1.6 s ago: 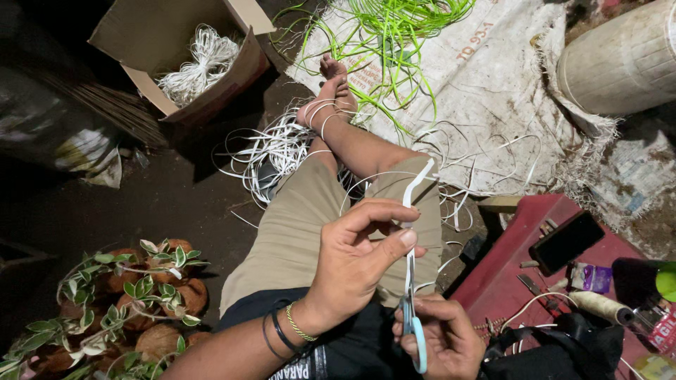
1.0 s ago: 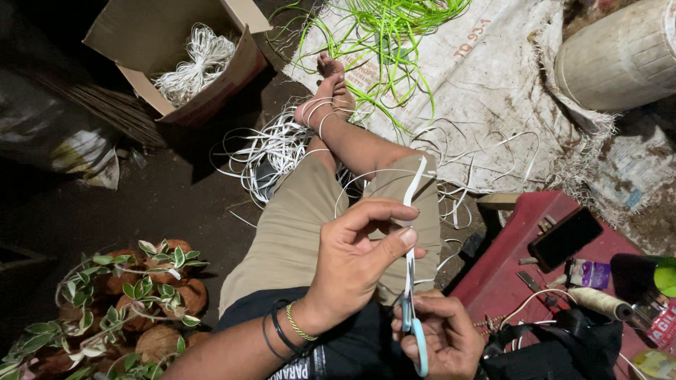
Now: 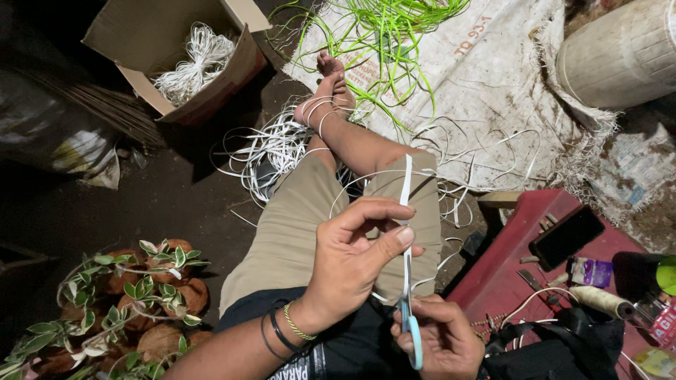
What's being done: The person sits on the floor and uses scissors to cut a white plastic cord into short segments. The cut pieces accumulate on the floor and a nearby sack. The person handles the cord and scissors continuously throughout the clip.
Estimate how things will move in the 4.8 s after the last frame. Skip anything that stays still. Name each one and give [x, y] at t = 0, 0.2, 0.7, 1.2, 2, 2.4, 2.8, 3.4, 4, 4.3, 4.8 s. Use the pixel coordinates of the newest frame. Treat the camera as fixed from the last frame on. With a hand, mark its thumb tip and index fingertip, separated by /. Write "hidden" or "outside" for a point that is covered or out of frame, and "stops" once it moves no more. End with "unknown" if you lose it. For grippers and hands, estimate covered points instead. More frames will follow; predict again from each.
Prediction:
white flat plastic cord: [405, 222] [400, 217] [404, 224] [402, 224] [403, 219] [399, 215] [397, 221] stops
left hand: [406, 235]/[410, 212] [400, 228]/[406, 209] [405, 237]/[409, 215] [407, 237]/[409, 214] [405, 228]/[412, 209] [403, 224]/[413, 201] [400, 230]/[411, 212] [393, 225]/[404, 205] [397, 234]/[407, 214] stops

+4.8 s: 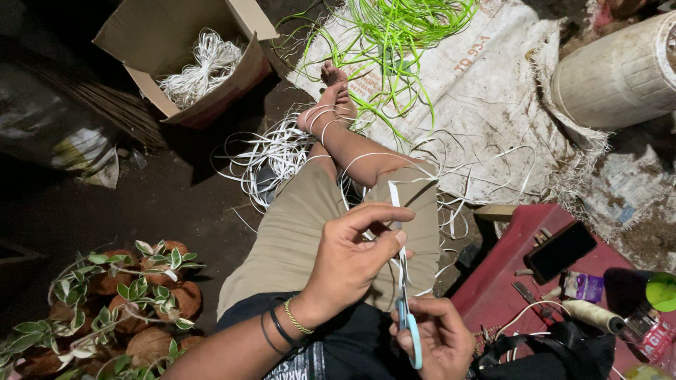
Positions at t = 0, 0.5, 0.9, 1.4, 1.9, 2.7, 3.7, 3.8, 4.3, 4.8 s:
white flat plastic cord: [398, 226] [402, 227] [401, 229] [398, 225] [401, 231] [402, 236] [401, 237] [401, 236] [401, 233] [386, 236]
left hand: [402, 237]/[412, 217] [404, 237]/[415, 219] [404, 238]/[415, 221] [401, 236]/[412, 218] [403, 242]/[411, 223] [403, 246]/[411, 226] [405, 247]/[413, 228] [404, 246]/[412, 227] [400, 246]/[409, 220] [386, 238]/[392, 223]

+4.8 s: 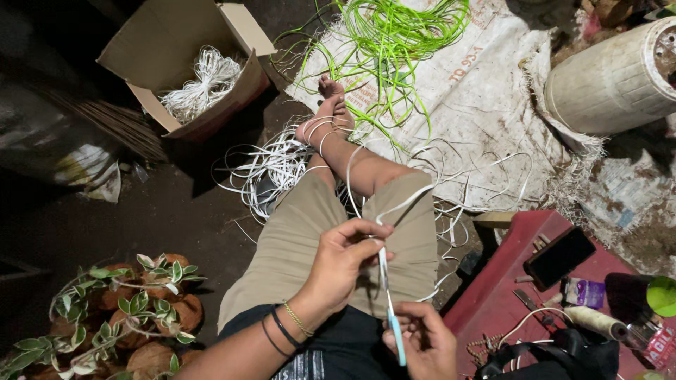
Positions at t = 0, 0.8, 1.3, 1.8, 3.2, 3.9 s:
scissors with light blue handles: [391, 312] [431, 279] [426, 265] [454, 290] [395, 288] [404, 293]
white flat plastic cord: [380, 239] [392, 238] [402, 250] [353, 198] [354, 253] [357, 232]
left hand: [380, 240]/[385, 226] [397, 256]/[398, 213] [405, 258]/[408, 237] [250, 70]/[243, 44] [352, 268]/[357, 257] [347, 238]/[350, 226]
right hand: [388, 335]/[397, 309] [436, 295]/[439, 266] [424, 272]/[434, 254] [454, 306]/[461, 291] [390, 302]/[410, 276] [399, 305]/[408, 282]

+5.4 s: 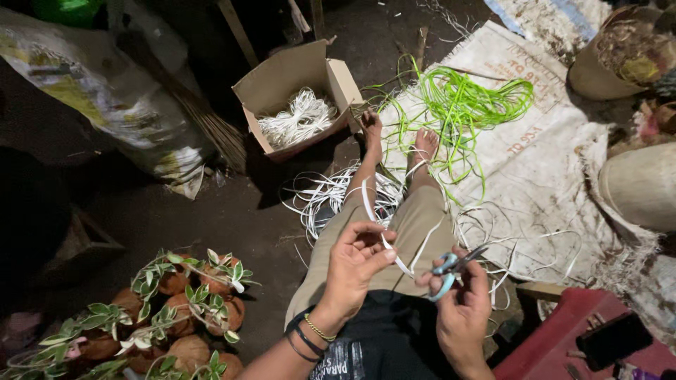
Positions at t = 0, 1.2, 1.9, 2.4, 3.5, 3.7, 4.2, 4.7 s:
scissors with light blue handles: [454, 268] [503, 337] [461, 318] [461, 316] [438, 319] [441, 322] [436, 319] [433, 314]
white flat plastic cord: [388, 247] [437, 248] [418, 261] [401, 259] [414, 253] [422, 255] [425, 261] [438, 258]
left hand: [393, 255]/[383, 229] [443, 193]/[446, 176] [429, 265]/[430, 250] [399, 238]/[399, 225] [417, 278]/[422, 229] [419, 284]/[431, 232] [424, 292]/[436, 235] [432, 304]/[449, 245]
right hand: [436, 279]/[455, 252] [485, 345]/[508, 321] [445, 331]/[462, 305] [451, 324]/[467, 300] [447, 343]/[432, 331] [455, 344]/[433, 334] [448, 339]/[434, 332] [445, 331]/[431, 326]

